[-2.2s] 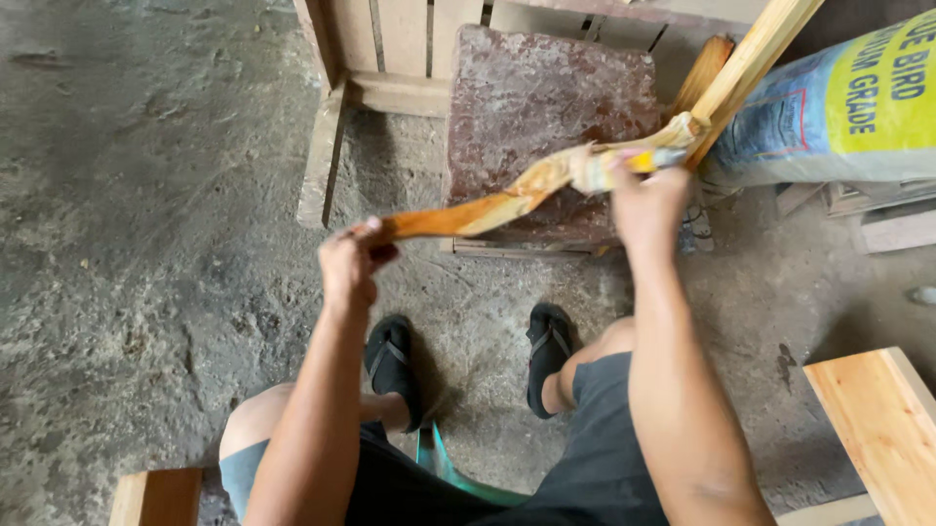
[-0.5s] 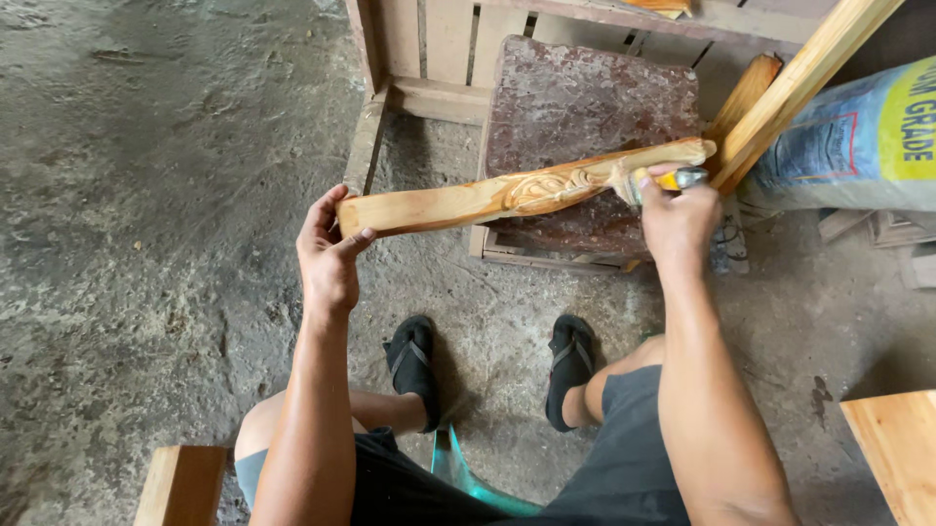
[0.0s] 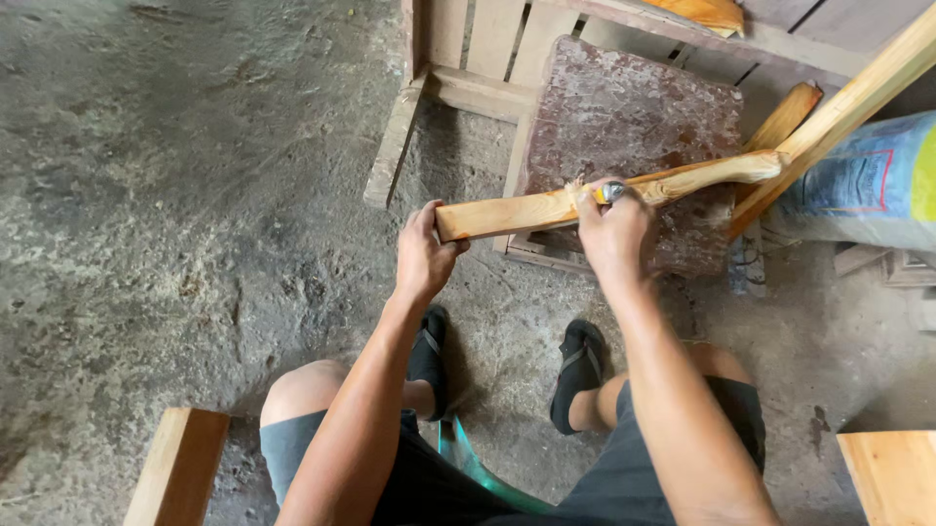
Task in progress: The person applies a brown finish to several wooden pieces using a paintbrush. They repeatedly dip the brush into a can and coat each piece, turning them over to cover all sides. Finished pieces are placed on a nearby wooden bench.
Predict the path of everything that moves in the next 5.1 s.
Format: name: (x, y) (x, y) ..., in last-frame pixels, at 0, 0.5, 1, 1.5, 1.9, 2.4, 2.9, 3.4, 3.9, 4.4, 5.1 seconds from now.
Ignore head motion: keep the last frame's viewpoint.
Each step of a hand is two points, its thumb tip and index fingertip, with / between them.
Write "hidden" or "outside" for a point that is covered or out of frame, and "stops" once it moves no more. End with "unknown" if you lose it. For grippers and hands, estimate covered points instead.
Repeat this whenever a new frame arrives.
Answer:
carved curved wooden leg: (585, 202) (606, 199) (612, 205) (609, 197) (576, 199) (596, 198) (620, 198) (627, 196) (624, 206) (597, 213) (619, 208)
yellow-handled paintbrush: (600, 194) (529, 211) (509, 194) (498, 187) (585, 165) (620, 166) (519, 223) (725, 173) (723, 165) (715, 203) (729, 371)
left hand: (466, 243)/(439, 200) (461, 239)/(439, 200) (457, 243)/(438, 196) (464, 246)/(452, 206) (486, 253)/(452, 194) (456, 241)/(455, 197) (452, 244)/(452, 227) (547, 250)/(538, 189) (515, 238)/(525, 183) (497, 226)/(502, 199) (595, 260)/(614, 216)
right hand: (574, 203)/(576, 206) (528, 208)/(534, 202) (491, 194)/(494, 196) (478, 187)/(488, 194) (579, 162)/(580, 154) (610, 176)/(611, 171) (520, 211)/(524, 210) (727, 185)/(729, 172) (705, 168)/(699, 162) (710, 213)/(711, 202) (718, 361)/(725, 371)

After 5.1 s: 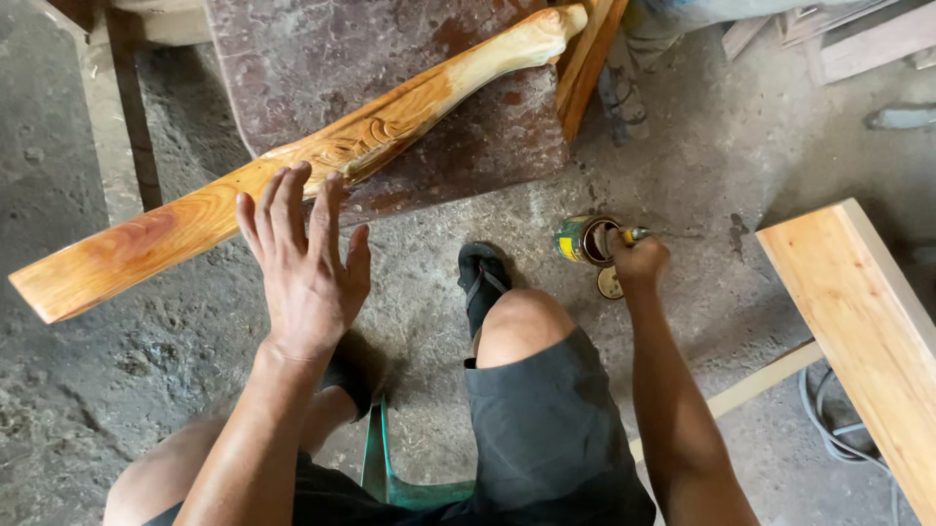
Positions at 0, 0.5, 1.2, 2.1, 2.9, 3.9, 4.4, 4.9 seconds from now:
carved curved wooden leg: (344, 150) (352, 141) (335, 151) (322, 152) (305, 163) (306, 158) (313, 172) (306, 176)
yellow-handled paintbrush: (626, 237) (660, 270) (462, 125) (485, 98) (432, 115) (502, 52) (493, 47) (526, 43)
left hand: (359, 232)/(331, 172) (366, 215)/(335, 156) (355, 203)/(286, 128) (190, 238)/(170, 203) (181, 280)/(192, 259) (152, 263)/(174, 235) (180, 261)/(156, 217) (178, 259)/(150, 210)
right hand: (612, 230)/(622, 238) (658, 265)/(664, 263) (467, 102)/(465, 85) (485, 101)/(489, 90) (437, 125)/(431, 104) (512, 69)/(512, 59) (511, 46)/(506, 32) (534, 33)/(539, 25)

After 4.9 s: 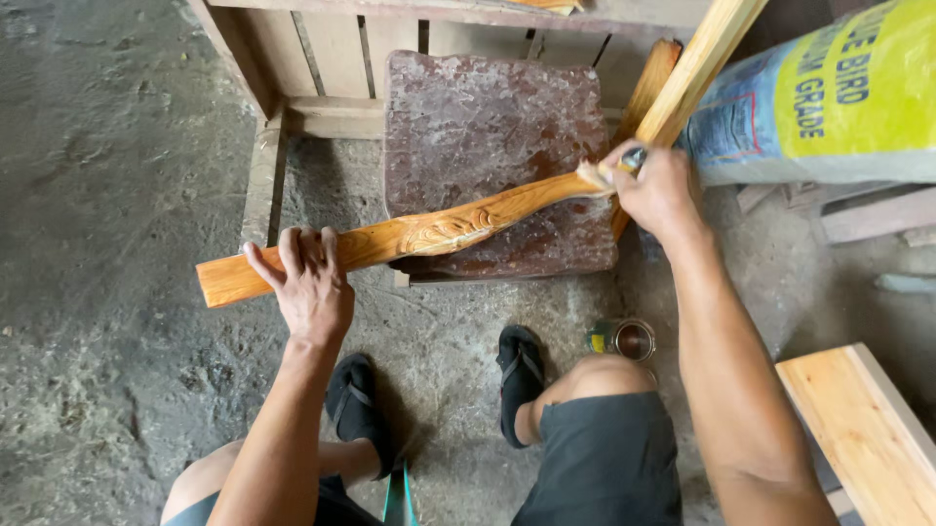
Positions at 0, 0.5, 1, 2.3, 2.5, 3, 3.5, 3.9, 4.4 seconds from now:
carved curved wooden leg: (436, 231) (439, 232) (441, 231) (434, 227) (436, 230) (460, 222) (454, 225) (451, 208) (441, 211)
yellow-handled paintbrush: (614, 168) (677, 164) (689, 196) (623, 189) (615, 161) (544, 189) (461, 231) (414, 261) (490, 200)
left hand: (331, 274)/(328, 236) (325, 265)/(326, 237) (326, 263)/(329, 238) (323, 270)/(321, 241) (328, 272)/(323, 234) (374, 303)/(373, 272) (347, 311)/(317, 278) (350, 315)/(323, 281) (355, 350)/(326, 282)
right hand: (621, 163)/(625, 158) (673, 161)/(675, 160) (679, 188)/(683, 187) (612, 197)/(613, 185) (596, 171)/(597, 164) (542, 186)/(547, 178) (451, 228)/(455, 242) (420, 260)/(425, 254) (489, 200)/(491, 200)

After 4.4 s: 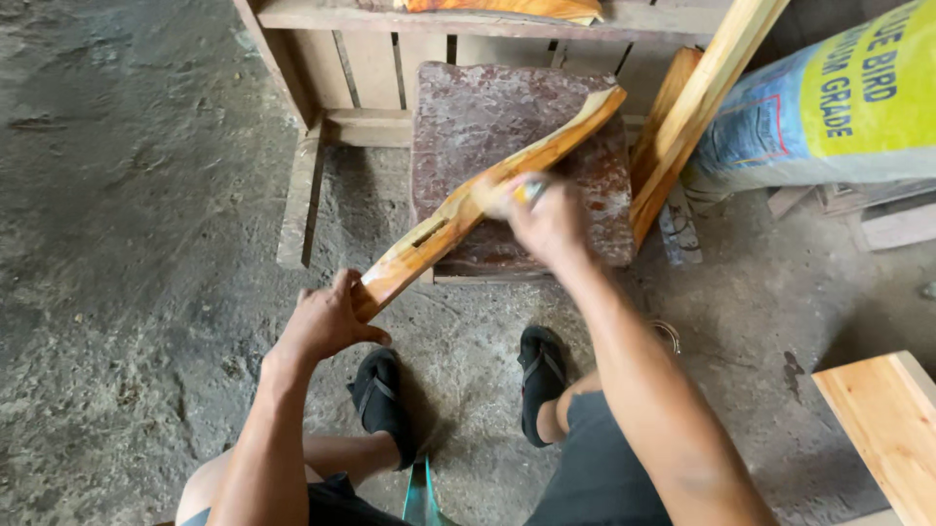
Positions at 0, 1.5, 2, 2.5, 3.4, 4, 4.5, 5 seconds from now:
carved curved wooden leg: (465, 209) (349, 125) (368, 131) (335, 120) stops
yellow-handled paintbrush: (512, 194) (511, 175) (585, 156) (728, 334) (725, 390) (725, 390) hidden hidden
small green and yellow can: (663, 336) (663, 336) (663, 336) (663, 336) (663, 336) (643, 339) (659, 321) hidden
round metal can lid: (677, 380) (677, 380) (677, 380) (677, 380) (661, 341) (657, 341) (684, 314) hidden
left hand: (384, 341)/(357, 277) (322, 59)/(341, 51) (347, 47)/(377, 28) (545, 305)/(550, 264) (526, 370)/(532, 330) (522, 381)/(522, 338) (488, 342)/(483, 300) (281, 291)/(236, 234)
right hand: (512, 197)/(513, 196) (517, 199)/(519, 188) (586, 179)/(595, 174) (712, 343)/(721, 336) (648, 359)/(671, 330) (651, 356)/(665, 331) (658, 346)/(683, 301) unknown

